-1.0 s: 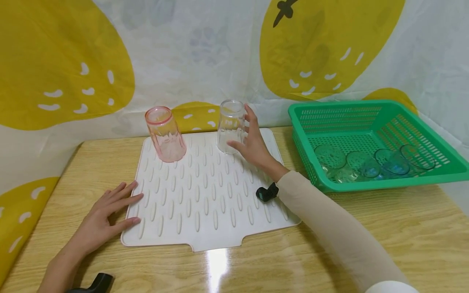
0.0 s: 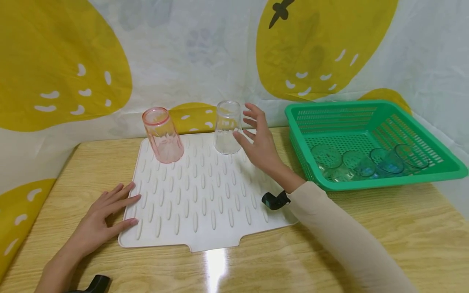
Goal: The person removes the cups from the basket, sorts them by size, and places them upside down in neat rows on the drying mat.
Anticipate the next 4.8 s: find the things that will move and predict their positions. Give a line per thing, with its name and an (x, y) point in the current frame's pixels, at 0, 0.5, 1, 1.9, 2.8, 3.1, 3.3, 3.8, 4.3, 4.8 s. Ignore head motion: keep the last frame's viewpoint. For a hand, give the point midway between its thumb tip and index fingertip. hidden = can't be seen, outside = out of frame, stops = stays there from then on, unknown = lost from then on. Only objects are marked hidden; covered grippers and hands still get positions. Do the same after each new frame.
small green translucent cup: (325, 160) (325, 160) (325, 160) (325, 160) (325, 160) (325, 159) (325, 159) (329, 151) (332, 140) (320, 138)
left hand: (142, 211) (142, 211) (141, 211) (141, 211) (141, 211) (141, 211) (142, 211) (141, 211) (147, 201) (165, 199)
right hand: (246, 118) (249, 121) (278, 135) (330, 146) (327, 160) (324, 161) (323, 162) (333, 150) (345, 137) (337, 138)

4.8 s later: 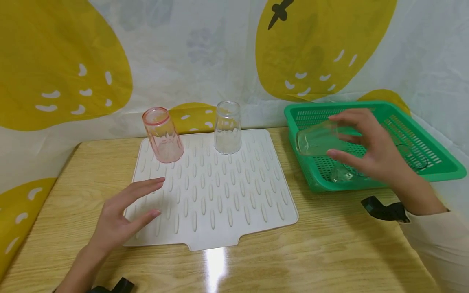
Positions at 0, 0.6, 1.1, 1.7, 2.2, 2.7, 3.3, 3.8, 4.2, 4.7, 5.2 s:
small green translucent cup: (319, 138) (289, 156) (257, 174) (231, 190) (226, 194) (223, 193) (220, 195) (214, 195) (207, 183) (193, 175) (174, 174)
left hand: (164, 198) (185, 194) (207, 192) (224, 194) (221, 197) (219, 195) (219, 196) (210, 195) (179, 190) (134, 201) (132, 214)
right hand: (336, 138) (308, 155) (275, 173) (247, 190) (240, 195) (228, 204) (222, 209) (219, 207) (216, 193) (202, 184) (183, 179)

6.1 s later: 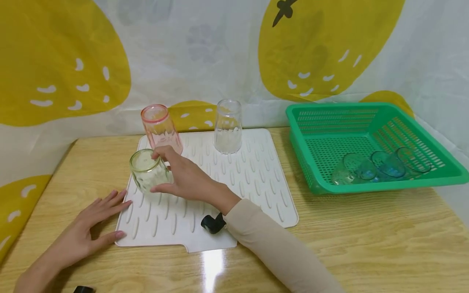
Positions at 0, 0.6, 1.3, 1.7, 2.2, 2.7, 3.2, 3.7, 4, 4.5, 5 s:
right hand: (156, 174) (147, 174) (147, 176) (145, 175) (147, 172) (151, 167) (168, 167) (203, 168) (232, 167) (279, 160) (308, 156)

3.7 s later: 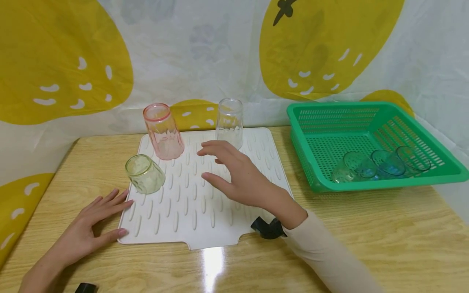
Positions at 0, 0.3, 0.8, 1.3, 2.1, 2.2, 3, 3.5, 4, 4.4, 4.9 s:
small green translucent cup: (349, 168) (349, 168) (349, 168) (349, 168) (349, 168) (349, 168) (349, 167) (344, 167) (342, 166) (343, 166) (342, 161)
right hand: (205, 166) (234, 165) (281, 158) (309, 154) (345, 157) (347, 157) (354, 164) (347, 167) (343, 170) (343, 171) (347, 163)

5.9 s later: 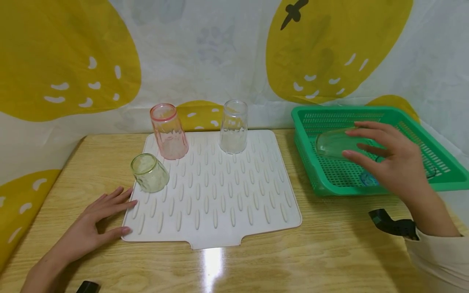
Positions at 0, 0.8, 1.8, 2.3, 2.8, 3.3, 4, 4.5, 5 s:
small green translucent cup: (339, 144) (322, 141) (264, 165) (240, 179) (225, 188) (219, 193) (215, 198) (215, 202) (215, 203)
right hand: (355, 147) (343, 144) (284, 171) (259, 185) (242, 194) (237, 196) (230, 197) (220, 214) (218, 217)

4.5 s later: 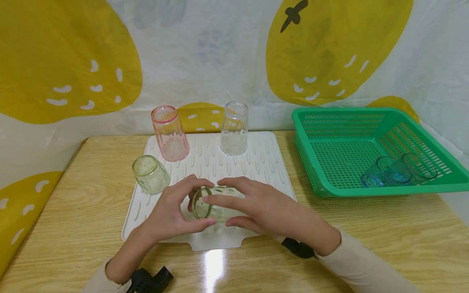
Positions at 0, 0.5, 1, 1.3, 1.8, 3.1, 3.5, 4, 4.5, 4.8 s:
small green translucent cup: (216, 203) (216, 205) (216, 207) (219, 198) (217, 183) (197, 158) (192, 164) (190, 170) stops
left hand: (219, 204) (218, 206) (215, 208) (200, 205) (160, 212) (136, 219) stops
right hand: (221, 215) (219, 219) (220, 221) (225, 209) (225, 190) (205, 160) (201, 164) (199, 169) (199, 174) (198, 174)

